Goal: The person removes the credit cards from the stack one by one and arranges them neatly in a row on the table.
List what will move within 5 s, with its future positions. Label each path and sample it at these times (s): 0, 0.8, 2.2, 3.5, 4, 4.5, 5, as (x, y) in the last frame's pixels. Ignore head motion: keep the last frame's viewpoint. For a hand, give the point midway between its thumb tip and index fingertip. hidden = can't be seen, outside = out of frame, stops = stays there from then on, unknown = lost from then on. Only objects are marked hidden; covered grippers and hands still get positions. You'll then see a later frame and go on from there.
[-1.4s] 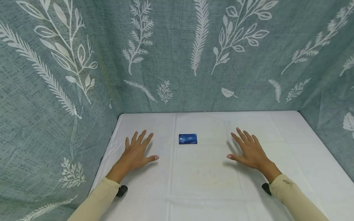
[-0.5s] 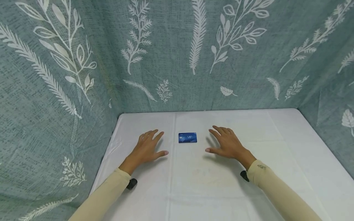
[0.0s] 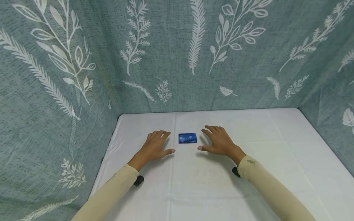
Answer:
left hand: (166, 140) (170, 139) (173, 138) stops

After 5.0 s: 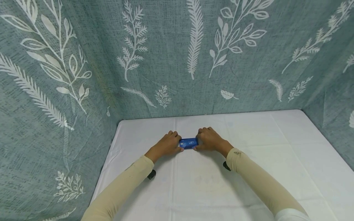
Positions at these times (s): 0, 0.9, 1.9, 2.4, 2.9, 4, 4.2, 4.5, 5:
blue VIP credit card: (189, 143) (188, 143) (187, 144) (187, 146) (186, 147) (182, 150) (181, 150) (180, 152) (178, 154)
left hand: (175, 143) (174, 144) (173, 145) (172, 146) (171, 148) (167, 151) (166, 152) (165, 154) (163, 155)
right hand: (188, 143) (187, 143) (187, 144) (187, 146) (186, 146) (182, 150) (182, 151) (180, 153) (178, 155)

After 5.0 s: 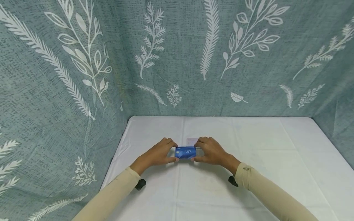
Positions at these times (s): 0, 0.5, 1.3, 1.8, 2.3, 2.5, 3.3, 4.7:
blue VIP credit card: (186, 152) (182, 155) (178, 157) (176, 158) (174, 159) (174, 159) stops
left hand: (171, 152) (168, 154) (164, 156) (162, 158) (161, 158) (160, 158) stops
right hand: (186, 152) (183, 155) (179, 157) (176, 158) (174, 158) (174, 158) stops

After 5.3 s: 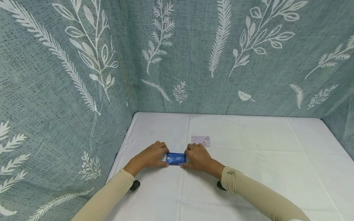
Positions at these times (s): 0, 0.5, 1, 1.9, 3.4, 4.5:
right hand: (176, 158) (176, 158) (177, 158) (188, 151) (202, 141) (201, 140)

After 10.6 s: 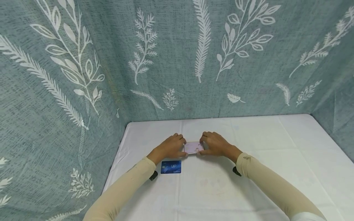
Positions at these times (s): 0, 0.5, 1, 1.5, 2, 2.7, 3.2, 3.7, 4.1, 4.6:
pink floral credit card: (194, 147) (194, 147) (194, 148) (194, 149) (194, 152) (194, 154) (194, 156) (194, 158) (193, 159) (193, 161)
left hand: (179, 148) (179, 148) (179, 148) (180, 149) (179, 152) (179, 155) (179, 157) (178, 158) (178, 160) (178, 162)
right hand: (192, 147) (192, 147) (193, 148) (193, 149) (193, 152) (193, 154) (193, 156) (193, 158) (192, 159) (192, 161)

